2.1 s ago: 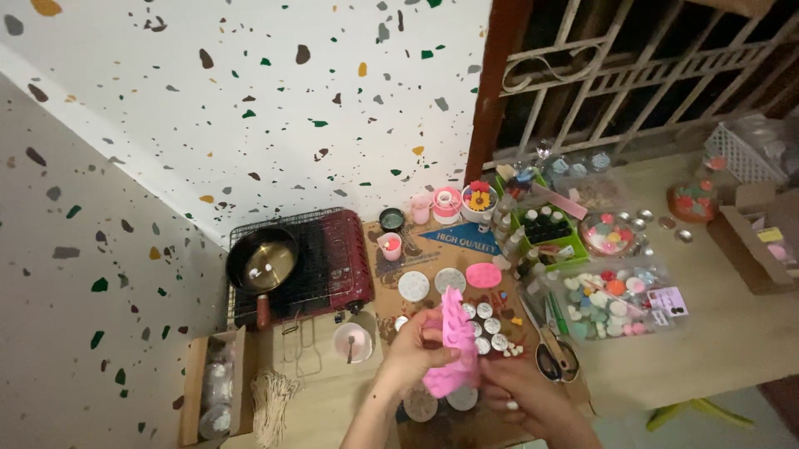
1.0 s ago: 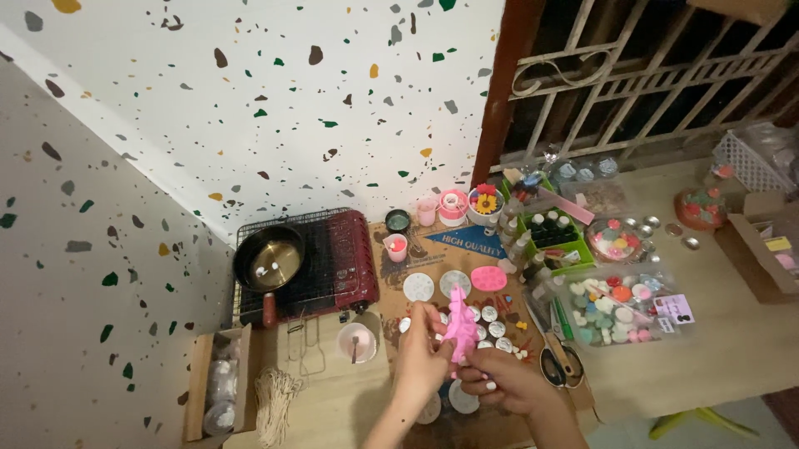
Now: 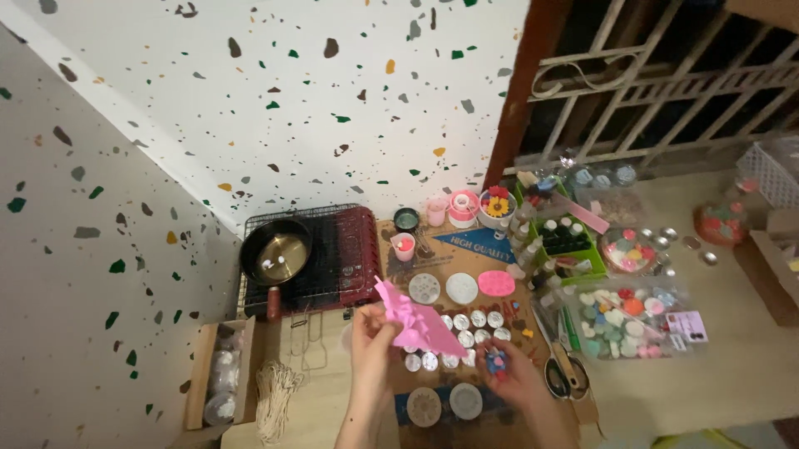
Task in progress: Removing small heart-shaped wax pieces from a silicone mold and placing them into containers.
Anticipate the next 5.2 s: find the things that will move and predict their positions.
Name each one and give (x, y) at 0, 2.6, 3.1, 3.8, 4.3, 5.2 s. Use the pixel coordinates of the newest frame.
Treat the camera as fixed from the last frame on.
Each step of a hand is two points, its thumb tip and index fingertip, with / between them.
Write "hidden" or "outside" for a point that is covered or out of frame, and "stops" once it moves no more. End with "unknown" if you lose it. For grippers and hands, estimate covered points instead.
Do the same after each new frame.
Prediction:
pink silicone heart mold: (418, 323) (469, 278) (500, 315) (498, 365) (504, 355) (499, 371)
handful of blue, pink and red wax hearts: (496, 362) (401, 245) stops
left hand: (394, 330)/(385, 313) (428, 300)/(430, 245) (445, 332)/(444, 299) (450, 365)/(455, 340) (455, 363)/(460, 334) (440, 353)/(455, 326)
right hand: (497, 340)/(490, 341) (511, 289)/(491, 274) (531, 326)/(539, 300) (534, 369)/(535, 338) (545, 356)/(550, 339) (537, 363)/(538, 341)

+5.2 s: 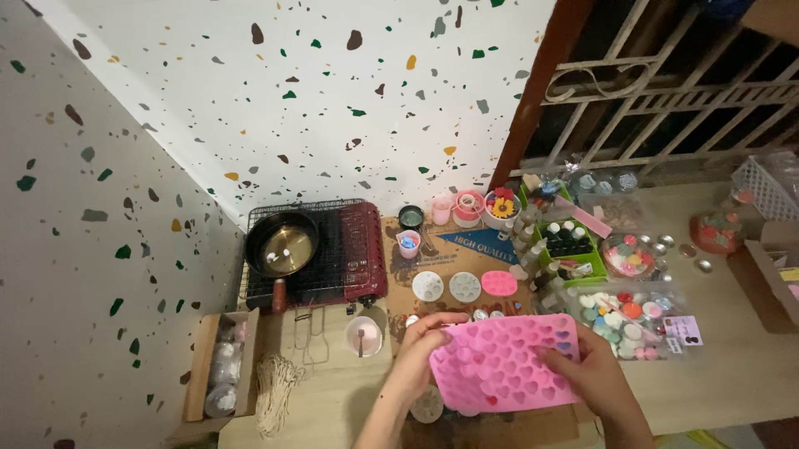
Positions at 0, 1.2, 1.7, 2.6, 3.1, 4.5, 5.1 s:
pink silicone heart mold: (506, 363) (487, 347) (469, 264) (467, 256) (467, 254) (468, 249) (472, 241)
left hand: (449, 343)/(464, 318) (450, 346)/(456, 340) (443, 265)/(443, 259) (450, 282)/(445, 257) (443, 267)/(444, 250) (445, 264)/(445, 243) (455, 235)/(471, 240)
right hand: (542, 357)/(543, 336) (518, 337)/(524, 326) (494, 261)/(499, 249) (470, 278)/(456, 255) (469, 279)/(461, 263) (474, 269)/(471, 271) (484, 271)/(486, 261)

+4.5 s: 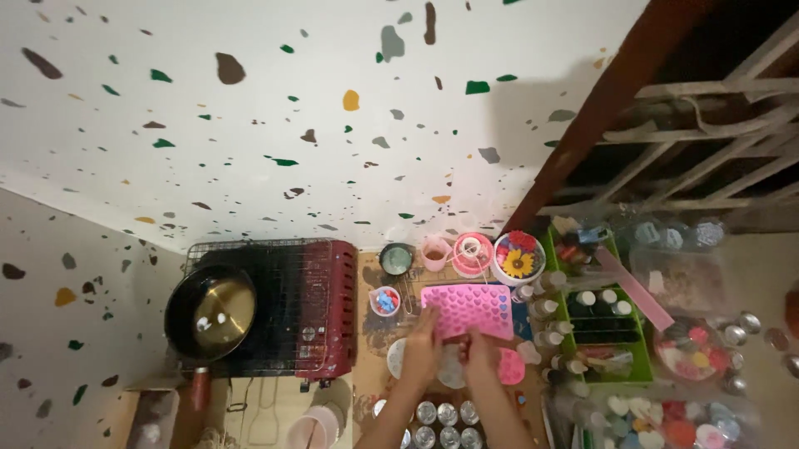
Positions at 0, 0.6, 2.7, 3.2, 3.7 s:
small translucent pink cup: (434, 254) (434, 254) (434, 254) (427, 251) (423, 302)
left hand: (434, 334)/(438, 304) (448, 309)/(469, 315) (397, 366)/(405, 350) unknown
right hand: (473, 331)/(470, 332) (482, 353)/(486, 340) (428, 339)/(422, 329) (436, 270)/(439, 262) (444, 338)/(436, 322)

